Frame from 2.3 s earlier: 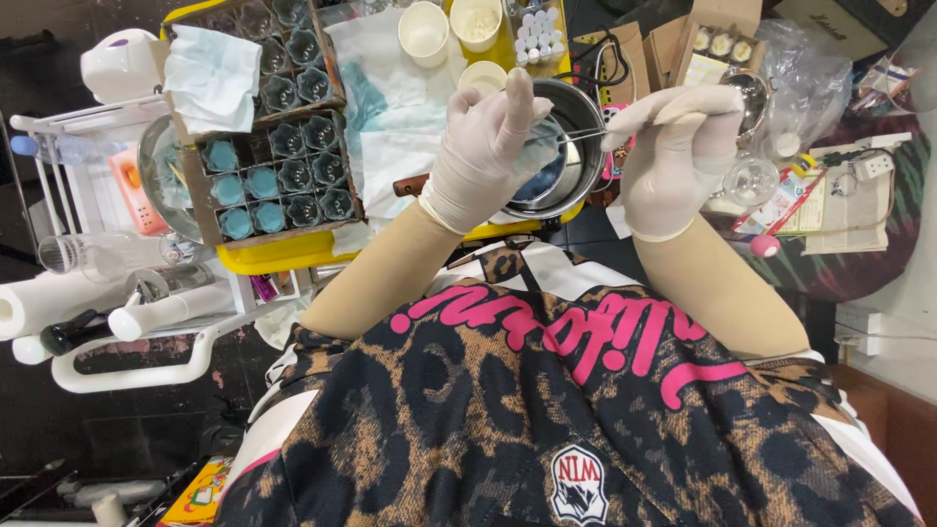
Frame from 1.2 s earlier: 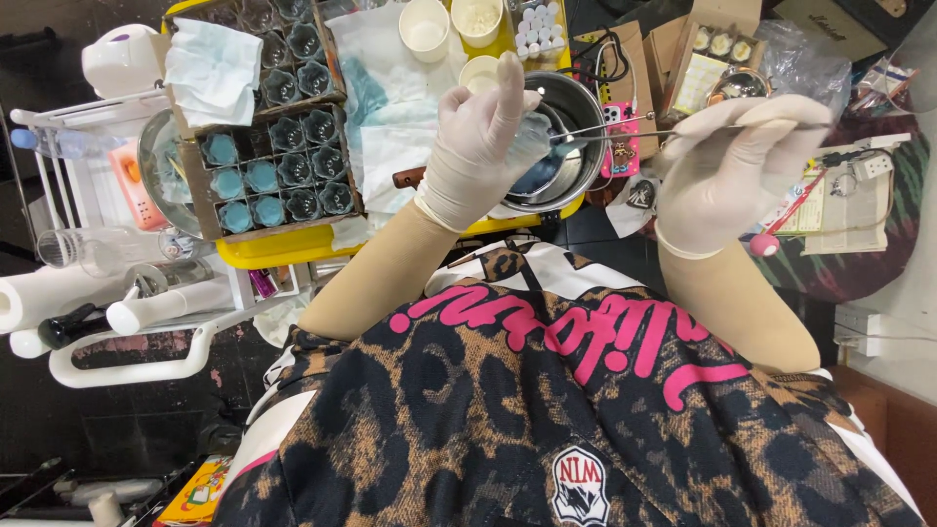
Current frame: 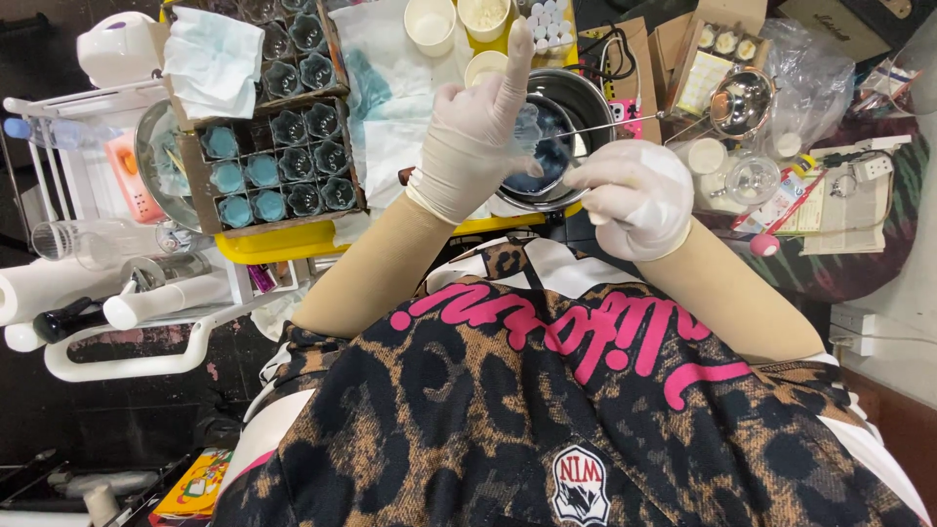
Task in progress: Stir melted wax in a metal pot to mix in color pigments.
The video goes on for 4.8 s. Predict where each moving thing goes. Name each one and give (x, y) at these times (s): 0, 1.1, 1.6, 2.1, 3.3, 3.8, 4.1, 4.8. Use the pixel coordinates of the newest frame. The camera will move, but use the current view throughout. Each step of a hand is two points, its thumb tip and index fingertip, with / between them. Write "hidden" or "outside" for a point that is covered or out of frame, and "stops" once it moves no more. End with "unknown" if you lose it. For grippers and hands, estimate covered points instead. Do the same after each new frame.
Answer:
flat metal spatula: (564, 176) (600, 150) (598, 160) (659, 123) (585, 186) (629, 145) (602, 153) (611, 160)
left hand: (538, 175)/(515, 33) (565, 190)/(436, 28) (559, 177)/(429, 34) (552, 197)/(438, 32) (571, 189)/(441, 39) (570, 194)/(437, 37) (571, 190)/(449, 31) (570, 188)/(452, 38)
right hand: (581, 193)/(591, 198) (642, 221)/(660, 217) (611, 214)/(626, 233) (750, 153)/(774, 157) (617, 233)/(630, 243) (719, 156)/(742, 157) (663, 188)/(679, 186) (684, 161)/(701, 164)

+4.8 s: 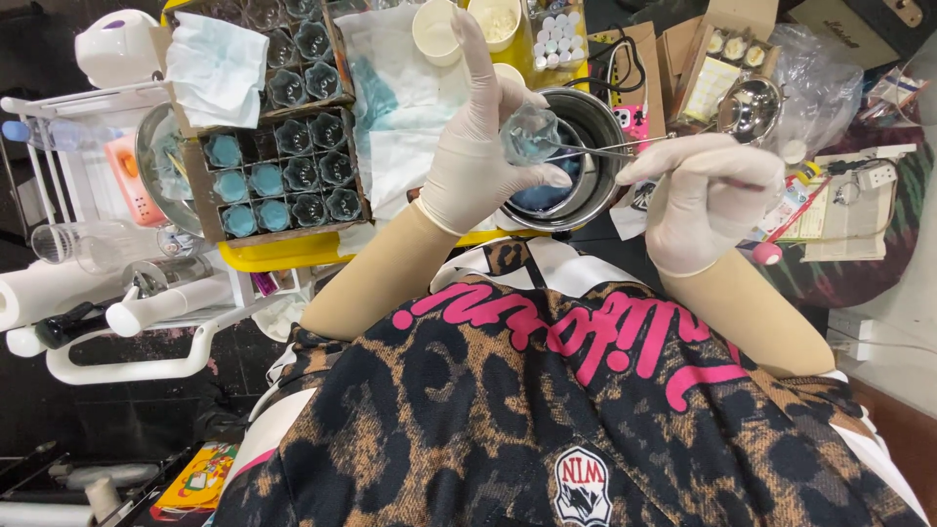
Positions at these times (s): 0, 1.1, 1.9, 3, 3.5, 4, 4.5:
flat metal spatula: (612, 157) (599, 167) (587, 176) (614, 146) (592, 166) (603, 158) (615, 163)
left hand: (571, 186)/(452, 35) (562, 177)/(466, 18) (558, 162)/(480, 24) (566, 157)/(455, 40) (563, 151)/(462, 47) (561, 156)/(461, 63) (562, 159)/(470, 77)
right hand: (685, 158)/(702, 160) (648, 197)/(659, 195) (642, 192)/(644, 194) (711, 147)/(728, 142) (664, 171)/(671, 174) (682, 156)/(693, 155) (715, 152)/(720, 153)

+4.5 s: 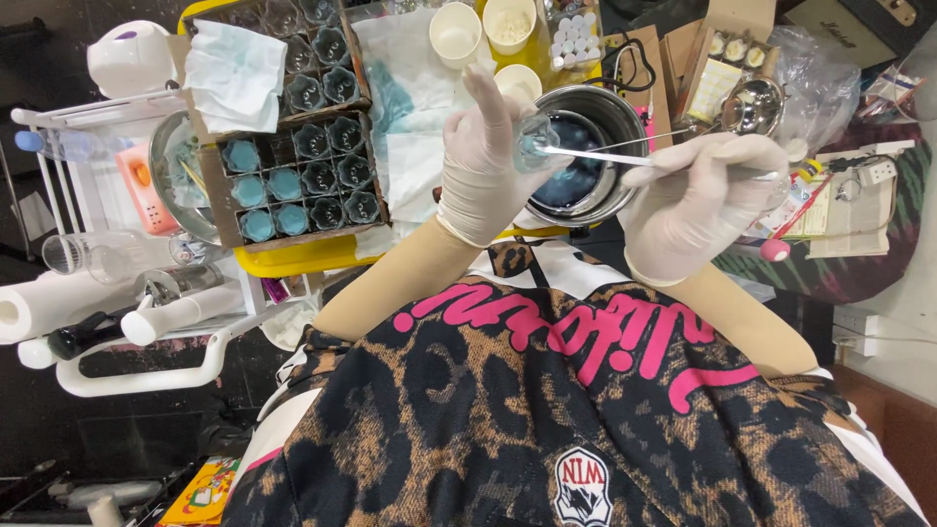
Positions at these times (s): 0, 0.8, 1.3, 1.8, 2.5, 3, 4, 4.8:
small fluted glass candle cup: (533, 142) (298, 156) (328, 126) (315, 125) (297, 125) stops
flat metal spatula: (615, 158) (732, 127) (752, 136) (751, 122) (676, 56) (658, 50) (666, 71) (587, 0)
left hand: (563, 156)/(469, 73) (339, 153)/(205, 126) (371, 132)/(248, 94) (401, 100)/(385, 84) (643, 95)/(646, 74) (612, 103)/(611, 87) (611, 118)/(604, 107) (615, 116)/(623, 76)
right hand: (715, 146)/(720, 147) (825, 130)/(825, 121) (831, 141)/(837, 132) (838, 119)/(854, 123) outside outside (734, 21)/(765, 17) outside

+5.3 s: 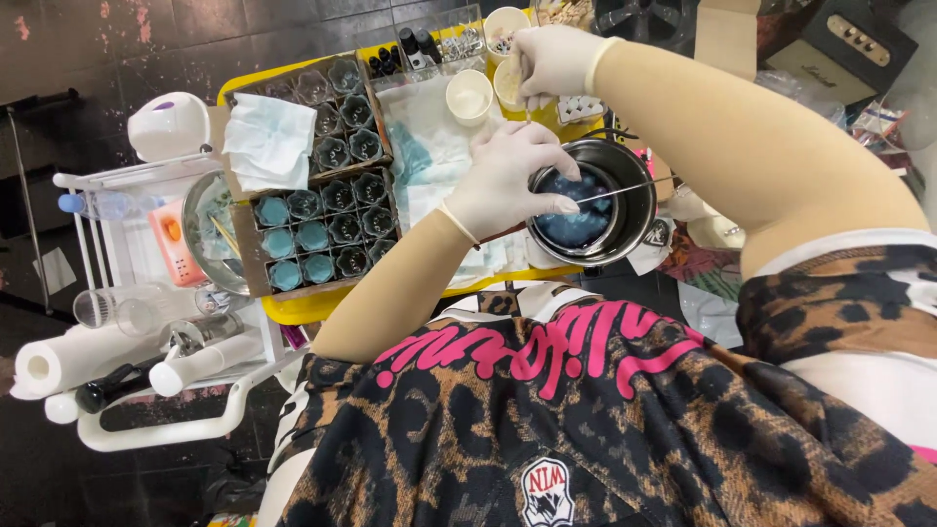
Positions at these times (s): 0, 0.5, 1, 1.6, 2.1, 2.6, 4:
flat metal spatula: (526, 91) (521, 88) (508, 89) (514, 108) stops
thin metal stirring rod: (630, 189) (630, 189) (630, 189) (630, 189) (632, 211) (632, 226) (634, 226)
left hand: (570, 217)/(570, 181) (570, 216)/(565, 180) (559, 223)/(556, 179) (550, 217)/(546, 177) (549, 225)/(547, 173) (553, 228)/(549, 169) (555, 215)/(552, 179)
right hand: (524, 85)/(523, 73) (525, 103)/(519, 65) (536, 80)/(528, 44) (741, 206)/(721, 192) (667, 196)/(651, 179) (645, 196)/(655, 171) (684, 179)/(678, 170)

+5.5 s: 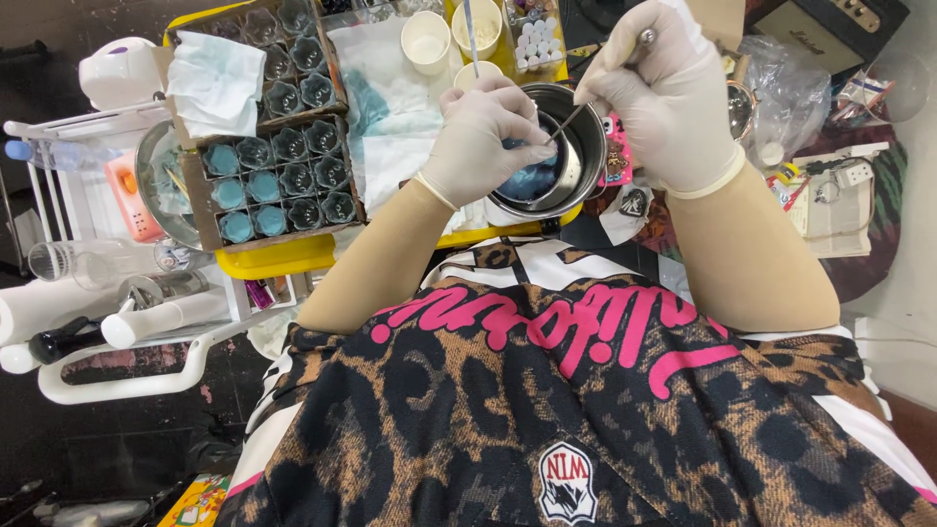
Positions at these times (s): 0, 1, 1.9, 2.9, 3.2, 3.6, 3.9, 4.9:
thin metal stirring rod: (571, 117) (614, 120) (582, 136) (583, 123) (588, 137) (591, 150) (595, 151) (580, 143)
left hand: (547, 160)/(543, 149) (527, 179)/(531, 142) (517, 185)/(529, 140) (527, 169)/(523, 89) (521, 162)/(512, 79) (501, 149)/(540, 104) (468, 128)/(549, 125) (432, 212)/(413, 199)
right hand: (593, 74)/(616, 69) (687, 87)/(724, 85) (611, 140)/(638, 136) (637, 85)/(668, 86) (646, 93)/(676, 94) (646, 125)/(678, 130) (647, 129)/(678, 132) (650, 114)/(679, 123)

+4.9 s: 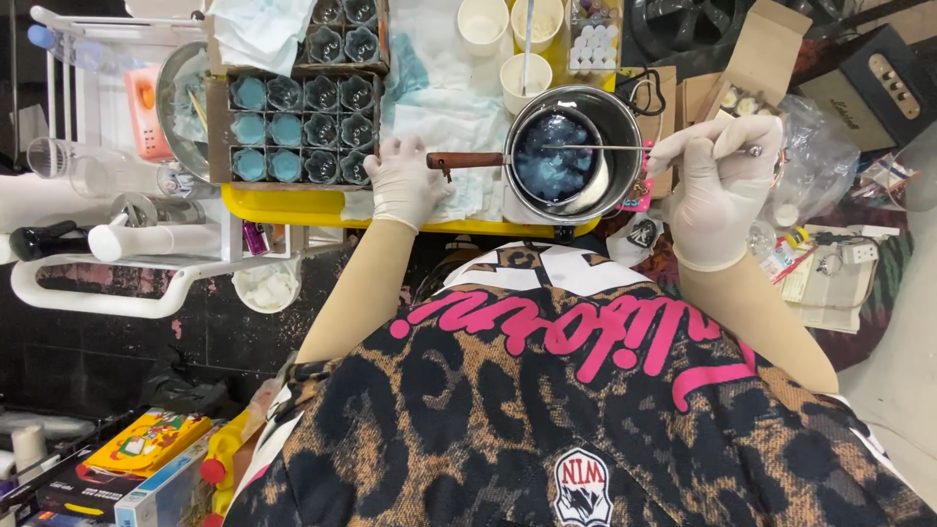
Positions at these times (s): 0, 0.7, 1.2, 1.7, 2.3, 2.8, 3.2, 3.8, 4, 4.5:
thin metal stirring rod: (621, 148) (603, 154) (596, 171) (586, 142) (585, 180) (601, 147) (598, 178) (610, 175) (594, 182) (607, 149)
left hand: (447, 193)/(431, 176) (437, 161)/(442, 102) (467, 178)/(474, 133) (464, 177)/(466, 148) stops
right hand: (693, 135)/(720, 150) (645, 161)/(670, 166) (609, 165)/(621, 171) (557, 137)/(566, 142) (559, 175)/(569, 176) (577, 139)/(582, 142) (574, 170)/(580, 173) (596, 166)/(596, 171) (569, 180)/(574, 183) (585, 144)/(586, 147)

